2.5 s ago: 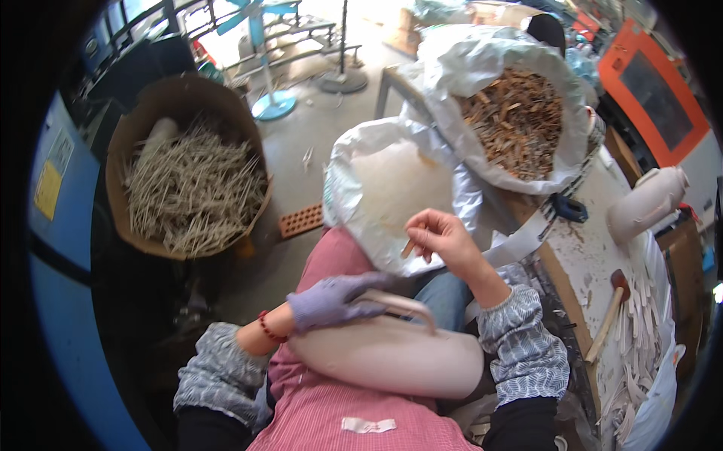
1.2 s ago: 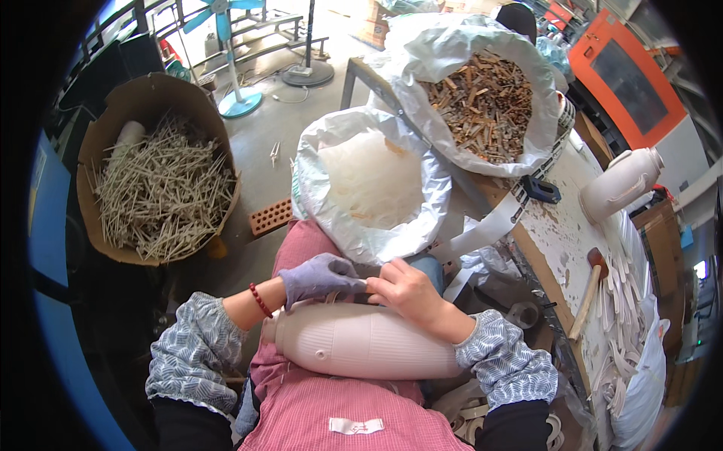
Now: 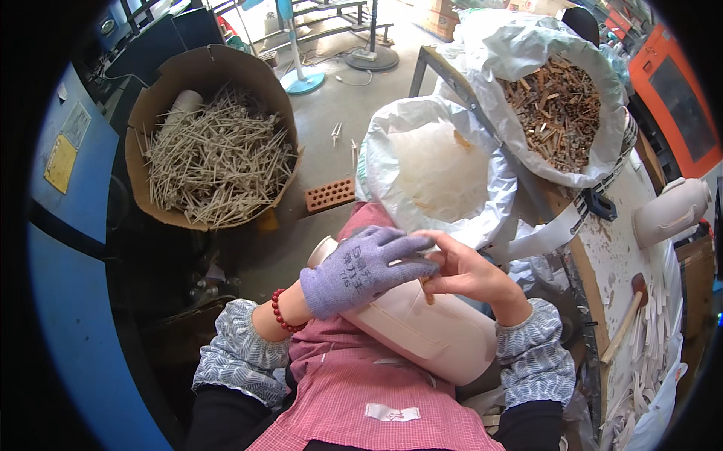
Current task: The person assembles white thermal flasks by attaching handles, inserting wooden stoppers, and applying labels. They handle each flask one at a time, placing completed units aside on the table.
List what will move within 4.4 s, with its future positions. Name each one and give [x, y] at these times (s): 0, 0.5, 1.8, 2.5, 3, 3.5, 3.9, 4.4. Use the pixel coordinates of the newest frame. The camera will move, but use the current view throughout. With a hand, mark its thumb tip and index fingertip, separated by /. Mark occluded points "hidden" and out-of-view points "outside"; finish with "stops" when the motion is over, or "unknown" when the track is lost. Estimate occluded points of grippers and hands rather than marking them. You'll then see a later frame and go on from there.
pale pink thermal flask: [412, 324] [397, 305] [549, 315] [538, 298] [532, 283] [471, 260] [434, 248] [433, 248]
small copper handle insert: [426, 290] [398, 320] [598, 287] [581, 261] [573, 240] [491, 201] [433, 184] [449, 201]
red mallet with wooden handle: [627, 315] [627, 315] [632, 316] [612, 275] [626, 317] stops
round flask base cap: hidden hidden hidden hidden hidden [510, 405] [567, 270] [552, 284]
left hand: [396, 281]/[429, 267] [375, 349]/[387, 305] [545, 234]/[541, 228] [529, 205]/[530, 201] [484, 221]/[516, 191] [408, 197]/[409, 202] [343, 213]/[352, 209] [339, 202]/[354, 203]
right hand: [423, 287]/[406, 236] [410, 331]/[403, 320] [629, 290]/[640, 296] [605, 266]/[608, 263] [549, 413]/[544, 416] [507, 413]/[516, 406] [559, 288]/[576, 269] [519, 320]/[548, 299]

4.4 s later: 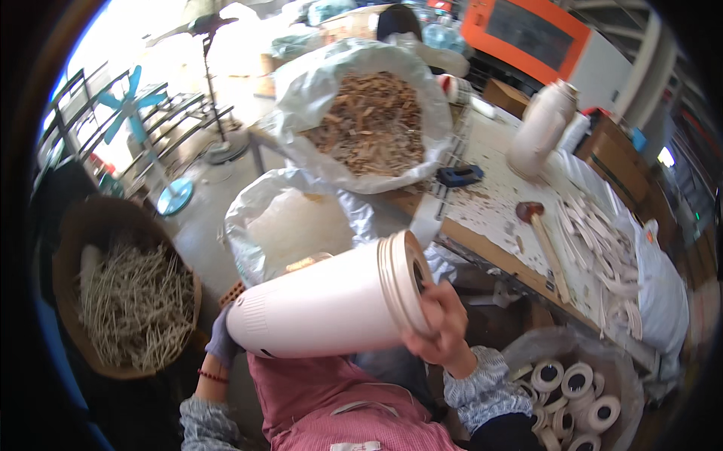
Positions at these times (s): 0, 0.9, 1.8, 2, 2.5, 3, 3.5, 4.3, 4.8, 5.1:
pale pink thermal flask: [319, 304] [331, 329] [341, 381] [341, 381] [339, 379] [337, 390] [342, 385] [330, 293] [546, 139] [555, 138]
small copper handle insert: [300, 263] hidden hidden hidden hidden [328, 323] [332, 319] hidden hidden hidden
curved pale pink carry handle: hidden hidden [446, 194] [402, 261] [376, 272] [332, 276] [345, 266] [105, 249] hidden hidden
left hand: [232, 305]/[245, 299] [303, 335]/[286, 312] [415, 244]/[420, 214] [329, 259]/[333, 243] [340, 341]/[331, 316] [313, 355]/[316, 344] [319, 341]/[321, 331] [217, 316]/[211, 284] [318, 326]/[329, 313] [334, 320]/[339, 308]
right hand: [398, 330]/[408, 300] [556, 235]/[556, 231] [383, 281]/[387, 269] [405, 281]/[438, 257] [391, 350]/[383, 339] [384, 343]/[371, 330] [388, 329]/[376, 328] [354, 223]/[354, 191] [539, 144]/[555, 145] [493, 169]/[499, 157]

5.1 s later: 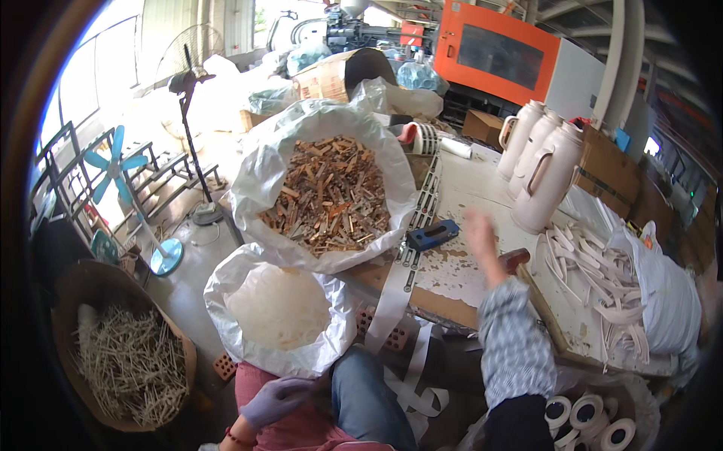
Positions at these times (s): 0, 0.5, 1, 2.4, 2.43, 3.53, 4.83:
pale pink thermal flask: hidden hidden hidden hidden hidden [303, 390] [290, 398]
long backing strip of labels: [409, 259] [412, 269] [429, 284] hidden hidden [425, 288] [425, 288]
narrow black sticker label: hidden hidden hidden hidden hidden [334, 423] [292, 389]
left hand: [316, 394]/[321, 383] [400, 312]/[411, 294] [412, 367]/[427, 352] outside outside [273, 337]/[272, 314] [277, 372]/[272, 343]
right hand: [480, 222]/[484, 208] [429, 243]/[436, 233] [431, 227]/[436, 220] [331, 335]/[326, 333] [320, 338]/[313, 337] [342, 416]/[342, 411] [302, 385]/[305, 381]

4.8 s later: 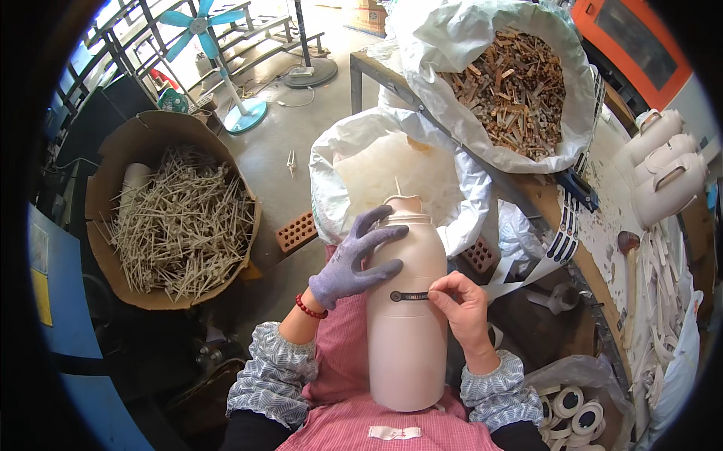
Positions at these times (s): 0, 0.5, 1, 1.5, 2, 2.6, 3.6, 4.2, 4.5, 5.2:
pale pink thermal flask: [406, 307] [409, 300] [416, 306] [348, 361] [247, 329] [78, 264] [434, 255] [363, 283] [387, 359] [420, 369]
narrow black sticker label: [410, 297] [416, 289] [427, 279] hidden hidden hidden hidden hidden hidden hidden
left hand: [397, 270]/[405, 232] [401, 281]/[409, 229] [441, 211]/[420, 198] [260, 263]/[254, 234] [178, 324]/[169, 329] [83, 279]/[46, 275] [489, 294]/[521, 233] [250, 301]/[201, 226] [283, 343]/[285, 313] [402, 320]/[407, 291]
right hand: [426, 294]/[431, 290] [431, 289]/[435, 285] [420, 282]/[445, 272] [414, 294]/[408, 273] [408, 210]/[407, 206] [427, 201]/[430, 203] [488, 278]/[490, 278] [521, 108]/[517, 101] [506, 112]/[510, 108] [423, 295]/[419, 291]

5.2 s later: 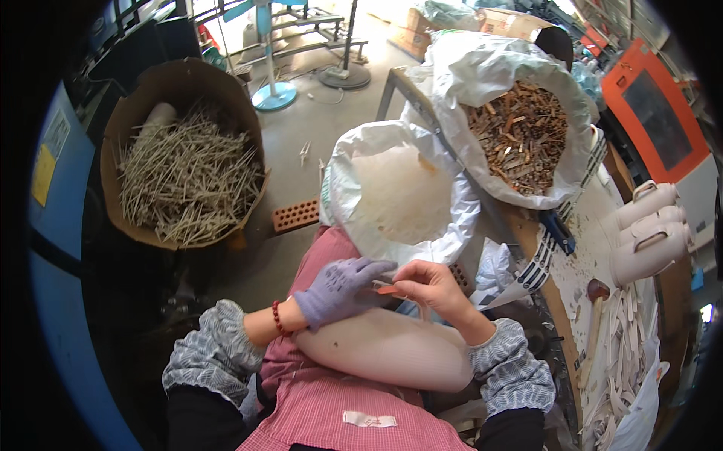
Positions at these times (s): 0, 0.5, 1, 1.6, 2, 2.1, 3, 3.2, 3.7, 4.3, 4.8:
pale pink thermal flask: [384, 347] [372, 353] [375, 349] [371, 329] [385, 341] [378, 348] [363, 342] [363, 341] [365, 340] [403, 356] [407, 331]
small copper handle insert: [387, 290] [378, 292] hidden hidden hidden [378, 229] [355, 363] [344, 367] [349, 366] [396, 307] [420, 274]
left hand: [378, 299]/[387, 274] [365, 305]/[376, 286] [377, 297]/[371, 298] [351, 348]/[369, 325] [346, 335]/[361, 318] [359, 281]/[370, 262] [329, 384]/[328, 358] [329, 384]/[326, 358] [330, 381]/[337, 353] [330, 317]/[336, 287] [361, 233]/[370, 238]
right hand: [401, 280]/[398, 276] [393, 301]/[392, 289] [389, 305]/[390, 293] [376, 237]/[380, 234] [398, 207]/[401, 198] [386, 228]/[385, 218] [369, 372]/[363, 362] [359, 377]/[356, 369] [366, 377]/[361, 369] [415, 352]/[420, 330] [503, 395]/[509, 392]

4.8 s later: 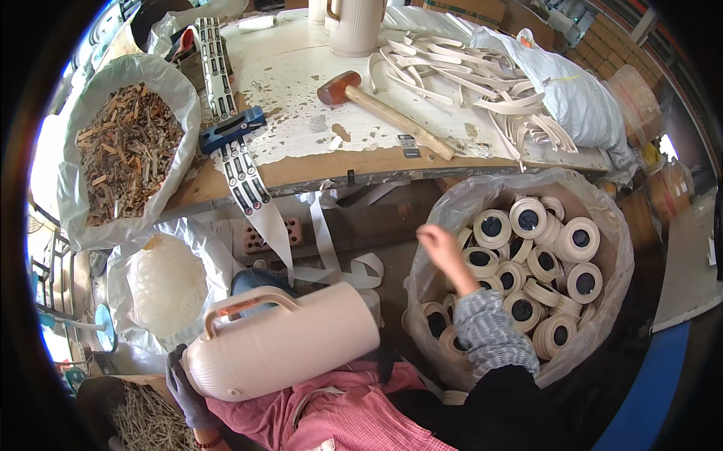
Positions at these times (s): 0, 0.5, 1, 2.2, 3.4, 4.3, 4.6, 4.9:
pale pink thermal flask: [280, 342] [251, 297] [183, 367] [202, 433] [219, 444] [248, 435] [228, 432] [128, 409]
small copper handle insert: [229, 307] [192, 276] [138, 377] hidden hidden [213, 364] hidden hidden
round flask base cap: hidden [453, 255] [300, 416] hidden hidden hidden hidden hidden
curved pale pink carry handle: hidden hidden hidden hidden [213, 222] [187, 317] [167, 321] hidden
left hand: [173, 359]/[182, 347] [177, 353]/[193, 342] [172, 443]/[175, 424] [165, 444]/[140, 421] [177, 353]/[149, 304] [214, 394]/[223, 388] [197, 406]/[199, 399] unknown
right hand: [419, 246]/[421, 237] [459, 263]/[460, 238] [334, 420]/[305, 419] [244, 333]/[244, 330] [257, 238]/[233, 204] [265, 349]/[252, 341] [247, 339]/[227, 343] [131, 275]/[108, 227]

